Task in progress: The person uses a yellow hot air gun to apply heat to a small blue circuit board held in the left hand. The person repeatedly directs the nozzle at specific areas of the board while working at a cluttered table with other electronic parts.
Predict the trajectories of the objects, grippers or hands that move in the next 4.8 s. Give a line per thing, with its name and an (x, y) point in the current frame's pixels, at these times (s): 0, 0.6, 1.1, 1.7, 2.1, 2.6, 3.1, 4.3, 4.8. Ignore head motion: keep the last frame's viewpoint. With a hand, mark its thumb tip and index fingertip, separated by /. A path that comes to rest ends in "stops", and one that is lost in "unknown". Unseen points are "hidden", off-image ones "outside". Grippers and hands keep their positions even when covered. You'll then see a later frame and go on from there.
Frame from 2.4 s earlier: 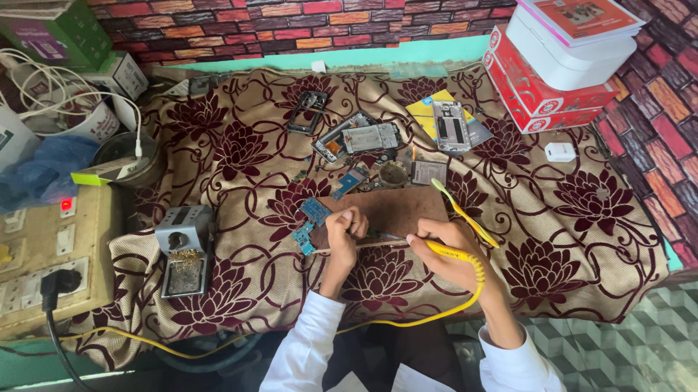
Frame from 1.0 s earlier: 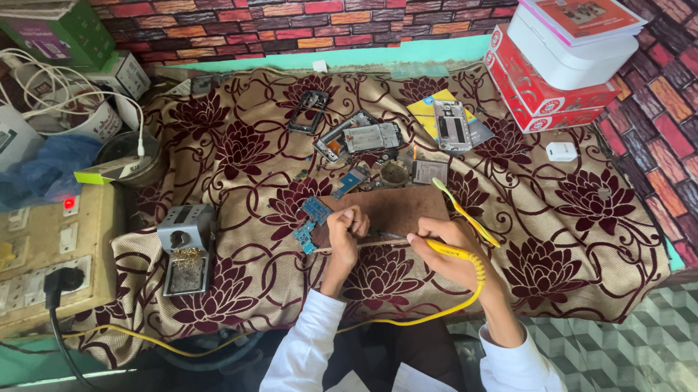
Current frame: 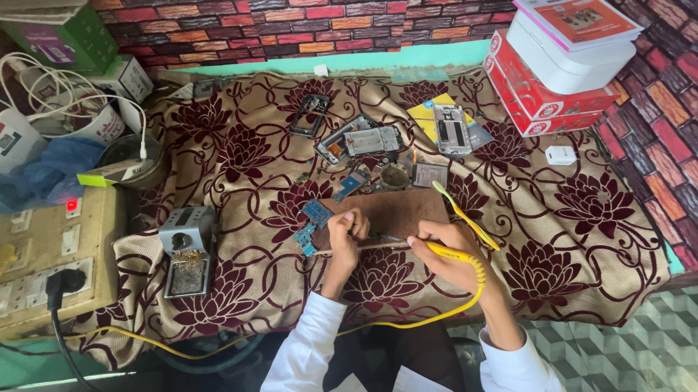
yellow soldering iron: (436, 248) (436, 247) (435, 246) (439, 248) (445, 257) (445, 257) (449, 263) (479, 278) (479, 278)
right hand: (411, 240)/(432, 247) (411, 240)/(432, 245) (411, 239)/(433, 245) (415, 239)/(433, 248) (421, 248)/(432, 253) (427, 259)/(433, 248) (427, 252)/(437, 254) (460, 267)/(471, 274) (463, 266)/(473, 273)

